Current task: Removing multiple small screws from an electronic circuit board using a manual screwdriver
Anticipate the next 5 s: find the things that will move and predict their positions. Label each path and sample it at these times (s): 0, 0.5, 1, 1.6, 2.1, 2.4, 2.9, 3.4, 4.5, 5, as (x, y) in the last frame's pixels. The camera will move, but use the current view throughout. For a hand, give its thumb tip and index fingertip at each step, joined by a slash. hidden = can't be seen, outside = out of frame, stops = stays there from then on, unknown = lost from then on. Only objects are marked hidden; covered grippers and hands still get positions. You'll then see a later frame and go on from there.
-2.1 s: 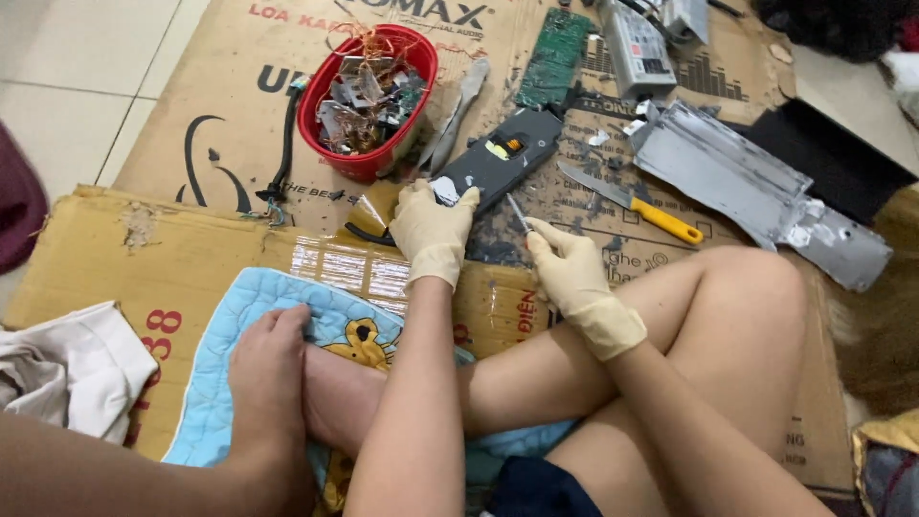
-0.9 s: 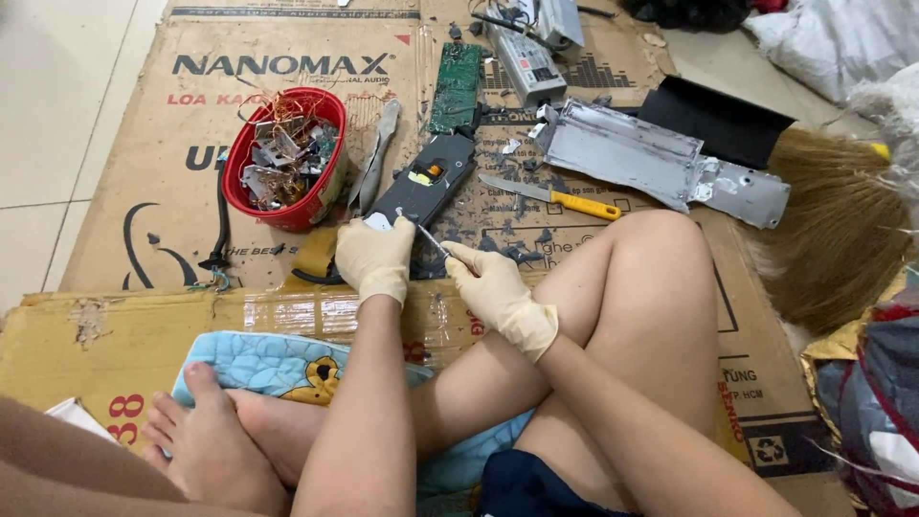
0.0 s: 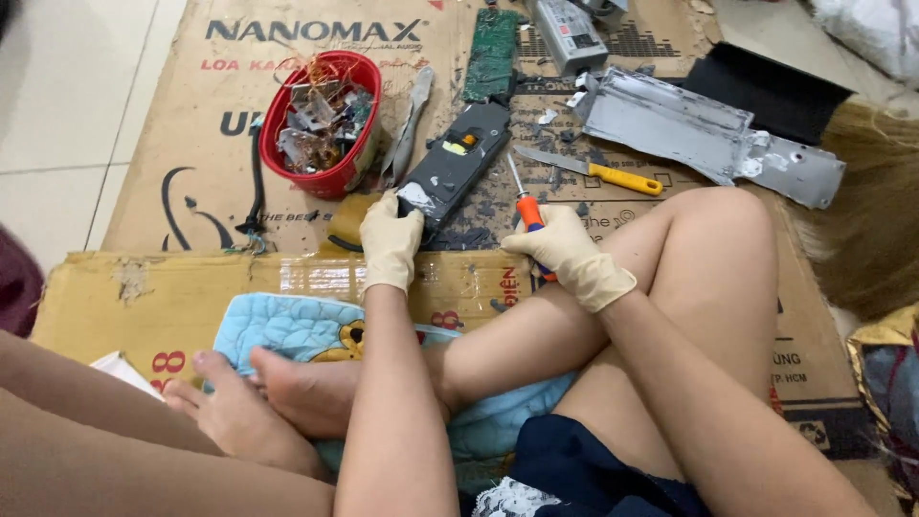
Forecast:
orange and blue screwdriver: (528, 211) (551, 196) (539, 213) (562, 182) (567, 175) (567, 175) (567, 175) (567, 175) (581, 171) (456, 236)
left hand: (414, 210)/(401, 195) (505, 272)/(475, 244) (393, 229)/(390, 242) (366, 226)/(364, 229) (369, 253)/(370, 265) (376, 266)/(373, 274) (421, 246)/(422, 254) (475, 243)/(484, 252) (443, 217)/(394, 183) (440, 221)/(389, 180)
right hand: (501, 242)/(519, 240) (525, 207)/(535, 215) (533, 248)/(548, 223) (490, 183)/(489, 160) (443, 302)/(443, 315) (426, 212)/(419, 198) (557, 179)/(542, 166) (540, 211)/(536, 217) (572, 182)/(586, 173) (459, 232)/(452, 239)

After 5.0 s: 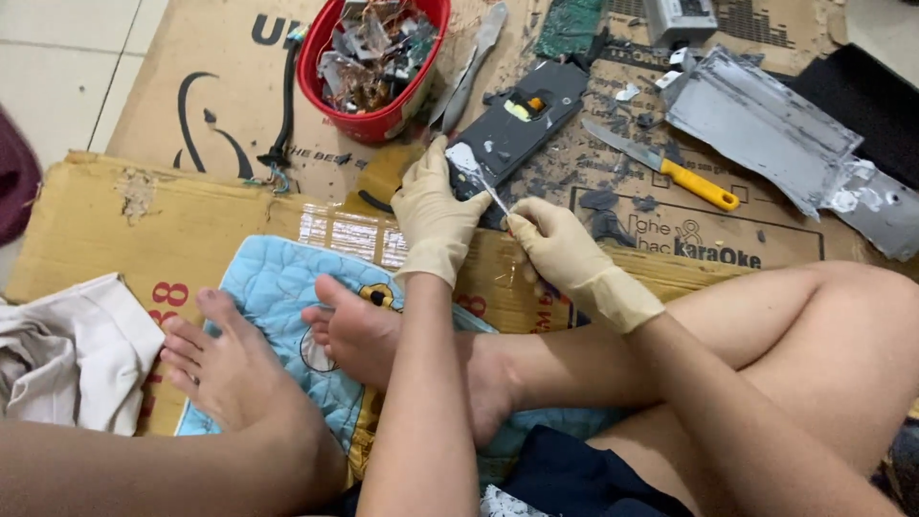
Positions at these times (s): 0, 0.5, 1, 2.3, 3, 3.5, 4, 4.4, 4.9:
orange and blue screwdriver: (520, 230) (536, 225) (512, 206) (526, 229) (518, 227) (520, 226) (510, 221) (502, 224) (524, 222)
right hand: (516, 217)/(505, 224) (529, 234)/(525, 203) (510, 208)/(502, 200) (514, 241)/(513, 216) (511, 232)/(511, 218) (515, 230)/(510, 214) (502, 220)/(501, 208) (499, 214)/(497, 203) (520, 221)/(516, 204)

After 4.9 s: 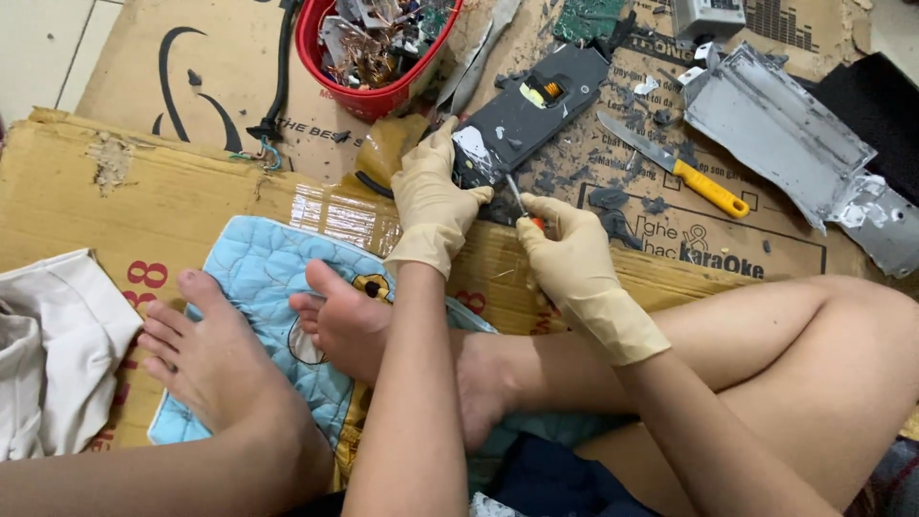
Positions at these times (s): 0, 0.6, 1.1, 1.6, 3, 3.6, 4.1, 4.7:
orange and blue screwdriver: (534, 225) (532, 229) (532, 229) (529, 222) (511, 227) (546, 239) (541, 229) (552, 227)
right hand: (527, 220)/(523, 200) (524, 224)/(520, 206) (511, 234)/(514, 210) (508, 226)/(510, 209) (500, 220)/(499, 198) (531, 243)/(527, 213) (525, 231)/(517, 205) (541, 235)/(533, 212)

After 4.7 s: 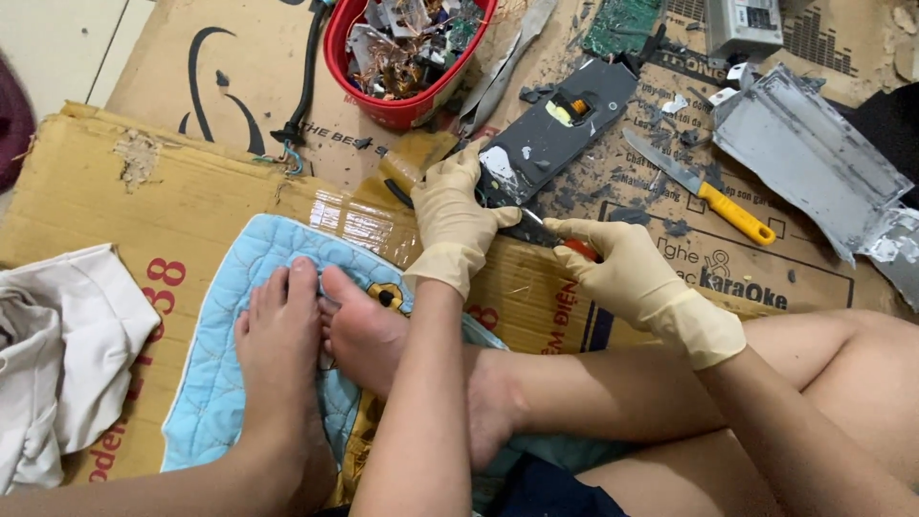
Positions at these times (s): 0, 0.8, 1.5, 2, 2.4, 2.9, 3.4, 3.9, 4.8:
orange and blue screwdriver: (576, 248) (532, 211) (558, 226) (569, 239) (551, 232) (559, 225) (581, 219) (602, 198) (534, 216)
right hand: (564, 256)/(557, 232) (514, 216)/(500, 193) (549, 231)/(535, 208) (550, 240)/(545, 216) (533, 236)/(532, 225) (538, 228)/(538, 209) (564, 220)/(548, 210) (591, 221)/(572, 204) (516, 222)/(505, 208)

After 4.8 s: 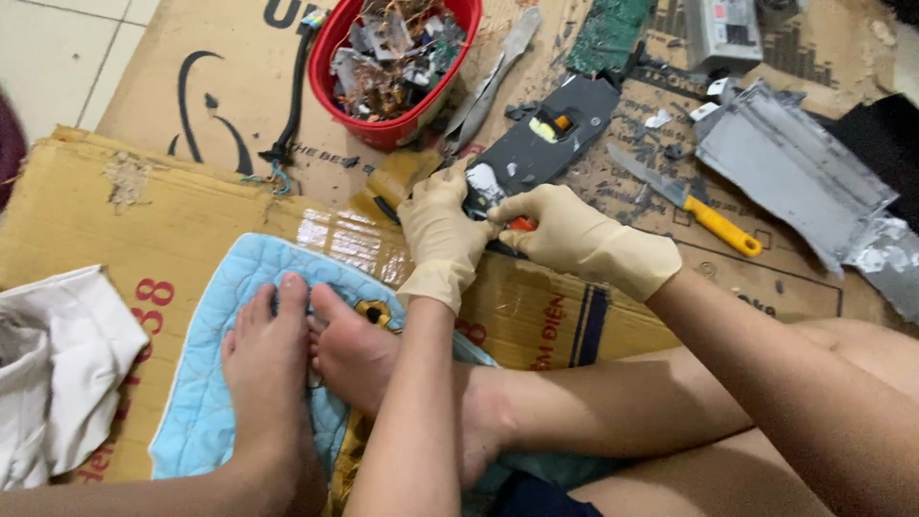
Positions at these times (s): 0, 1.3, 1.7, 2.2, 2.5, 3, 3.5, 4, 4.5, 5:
orange and blue screwdriver: (521, 224) (626, 289) (638, 291) (630, 293) (625, 289) (620, 288) (614, 285) (589, 282) (628, 271) (618, 299)
long dark grey coated circuit board: (537, 146) (601, 168) (594, 172) (594, 164) (593, 169) (579, 169) (577, 167) (582, 170) (584, 168) (593, 170)
left hand: (508, 226)/(471, 160) (606, 224)/(547, 211) (595, 233)/(537, 208) (597, 222)/(540, 202) (591, 230)/(539, 205) (579, 230)/(528, 207) (578, 229)/(526, 207) (585, 235)/(536, 227) (586, 233)/(531, 212) (588, 236)/(539, 221)
right hand: (504, 230)/(493, 217) (624, 286)/(629, 266) (639, 280)/(639, 264) (629, 290)/(628, 268) (624, 277)/(623, 264) (613, 274)/(618, 263) (601, 283)/(603, 255) (608, 270)/(603, 258) (623, 258)/(629, 241) (614, 296)/(616, 271)

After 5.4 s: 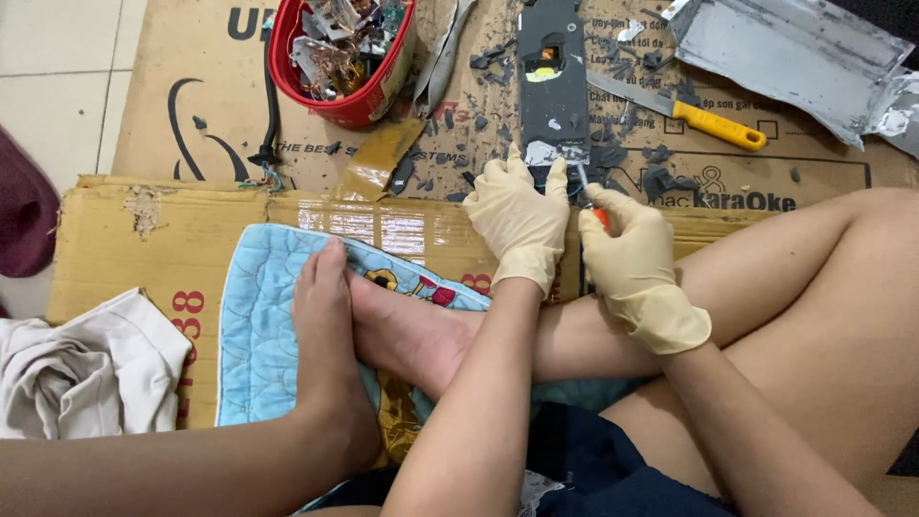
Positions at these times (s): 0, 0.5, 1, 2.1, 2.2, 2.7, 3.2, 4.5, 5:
orange and blue screwdriver: (597, 218) (600, 222) (596, 215) (598, 202) (600, 204) (600, 211) (587, 197) (584, 196) (596, 196)
long dark grey coated circuit board: (553, 95) (553, 97) (552, 96) (551, 97) (551, 97) (549, 98) (550, 102) (543, 103) (534, 94)
left hand: (564, 164)/(517, 166) (563, 164)/(518, 164) (558, 161)/(514, 170) (560, 163)/(517, 172) (564, 163)/(519, 171) (561, 168)/(516, 172) (563, 172)/(516, 168) (557, 171)/(506, 172) (542, 158)/(497, 154)
right hand: (589, 220)/(593, 192) (585, 216)/(589, 186) (591, 211)/(588, 188) (590, 192)/(589, 177) (587, 194)/(590, 182) (584, 217)/(584, 199) (568, 205)/(570, 187) (578, 180)/(577, 170) (582, 194)/(583, 176)

